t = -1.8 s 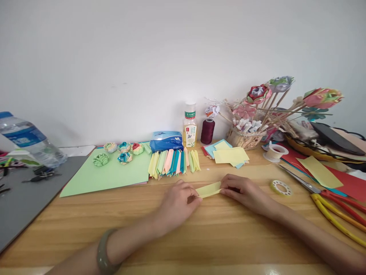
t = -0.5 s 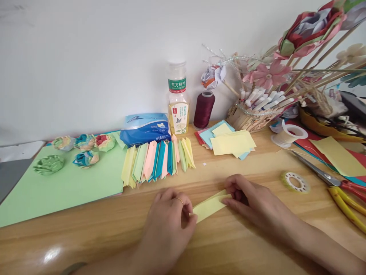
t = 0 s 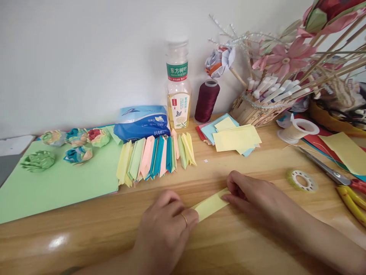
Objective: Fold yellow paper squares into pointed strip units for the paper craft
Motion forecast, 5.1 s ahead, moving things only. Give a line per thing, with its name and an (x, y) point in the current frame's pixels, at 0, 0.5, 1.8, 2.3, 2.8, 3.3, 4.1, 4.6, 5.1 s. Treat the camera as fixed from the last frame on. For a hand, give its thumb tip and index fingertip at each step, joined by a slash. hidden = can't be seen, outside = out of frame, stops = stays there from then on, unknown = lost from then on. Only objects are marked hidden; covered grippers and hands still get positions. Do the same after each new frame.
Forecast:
yellow paper piece: (210, 205) (210, 205) (215, 202) (221, 204) (207, 211) (211, 211) (213, 214) (212, 221) (206, 223)
left hand: (192, 210)/(198, 219) (192, 210)/(201, 216) (197, 222)/(213, 213) (193, 227)/(212, 213) (171, 234)/(193, 221) (174, 233)/(196, 221) (159, 225)/(192, 223) (206, 237)/(204, 208) (189, 228)/(203, 206)
right hand: (226, 194)/(234, 195) (227, 193)/(235, 196) (228, 188)/(236, 192) (227, 258)/(211, 220) (237, 244)/(218, 209) (222, 269)/(205, 227) (234, 224)/(228, 200) (222, 257)/(212, 243) (219, 242)/(212, 237)

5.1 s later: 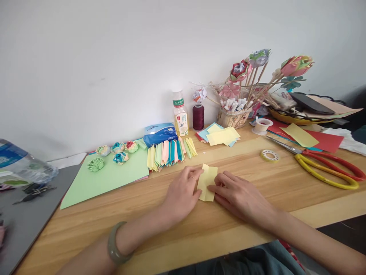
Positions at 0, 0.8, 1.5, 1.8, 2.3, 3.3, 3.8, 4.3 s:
yellow paper piece: (208, 183) (212, 177) (210, 176) (210, 176) (210, 175) (216, 198) (219, 199) (218, 201)
left hand: (197, 187)/(204, 173) (199, 201)/(206, 195) (205, 202)/(208, 197) (205, 201)/(208, 198) (206, 201)/(211, 194) (193, 191)/(203, 188) stops
right hand: (216, 190)/(213, 192) (218, 191)/(215, 195) (216, 187)/(218, 192) (217, 186)/(218, 192) (218, 187)/(218, 192) (213, 189)/(209, 190) (210, 179)/(209, 180) (211, 184)/(208, 186)

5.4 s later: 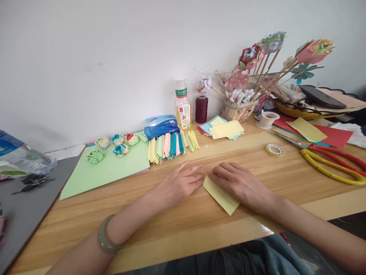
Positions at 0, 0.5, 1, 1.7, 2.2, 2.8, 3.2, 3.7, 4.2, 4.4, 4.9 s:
yellow paper piece: (221, 194) (222, 193) (210, 174) (210, 173) (209, 173) (211, 173) (217, 179) (219, 198) stops
left hand: (196, 184)/(206, 179) (189, 182)/(205, 181) (205, 191)/(208, 188) (205, 191)/(202, 195) (206, 193)/(208, 188) (203, 190)/(204, 188) (201, 192)/(205, 185) (202, 191)/(208, 186) (199, 188)/(207, 183) (195, 186)/(207, 183) (187, 184)/(208, 183)
right hand: (216, 180)/(210, 178) (240, 190)/(228, 190) (219, 183)/(214, 185) (219, 182)/(218, 188) (218, 182)/(218, 187) (225, 185)/(217, 189) (216, 199)/(212, 199) (216, 185)/(212, 187) (217, 177)/(216, 179) (216, 179)/(212, 182) (217, 185)/(211, 184)

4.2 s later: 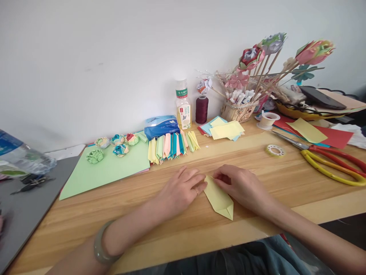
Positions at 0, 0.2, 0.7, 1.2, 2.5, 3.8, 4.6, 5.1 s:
yellow paper piece: (218, 197) (219, 198) (218, 200) (220, 190) (217, 183) (219, 183) (220, 183) (213, 191)
left hand: (199, 188)/(207, 184) (196, 187)/(207, 184) (188, 185)/(208, 183) (194, 188)/(206, 186) (209, 188)/(206, 190) (205, 185)/(207, 186) (201, 193)/(206, 193) (204, 191)/(204, 176)
right hand: (218, 177)/(216, 180) (217, 180)/(213, 182) (218, 186)/(212, 185) (244, 198)/(233, 193) (232, 185)/(233, 191) (238, 191)/(228, 191) (246, 201)/(229, 192) (234, 233)/(212, 223)

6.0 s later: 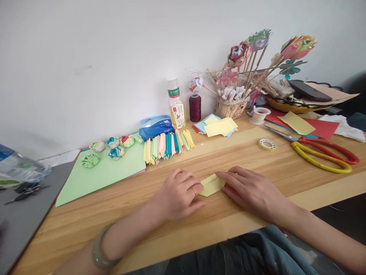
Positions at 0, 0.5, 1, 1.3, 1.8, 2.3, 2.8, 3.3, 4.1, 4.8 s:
yellow paper piece: (211, 186) (209, 180) (207, 181) (206, 180) (206, 181) (203, 182) (208, 174) (208, 177) stops
left hand: (204, 196)/(203, 190) (196, 184)/(199, 185) (195, 186)/(196, 187) (196, 184)/(196, 186) (195, 184)/(194, 188) (192, 183)/(196, 179) (204, 199)/(211, 183) (187, 192)/(206, 186) (188, 191)/(207, 189) (183, 191)/(207, 190)
right hand: (226, 184)/(216, 176) (225, 177)/(221, 174) (220, 181)/(219, 185) (219, 178)/(220, 185) (219, 178)/(221, 185) (221, 179)/(219, 180) (218, 189)/(209, 179) (219, 196)/(206, 184) (219, 197)/(207, 185) (218, 196)/(206, 187)

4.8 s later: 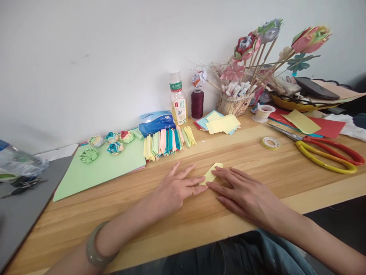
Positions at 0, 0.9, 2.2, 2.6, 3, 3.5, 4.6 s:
yellow paper piece: (210, 175) (208, 178) (202, 177) (205, 175) (205, 175) (204, 179) (232, 162)
left hand: (184, 188)/(208, 187) (189, 188)/(206, 189) (195, 177)/(194, 180) (190, 180)/(203, 178) (189, 188)/(195, 182) (178, 189)/(192, 192) (189, 174)/(189, 178)
right hand: (220, 194)/(207, 184) (221, 194)/(208, 176) (211, 168)/(211, 171) (209, 168)/(212, 167) (211, 165)/(213, 167) (216, 162)/(212, 165) (241, 167)/(244, 179)

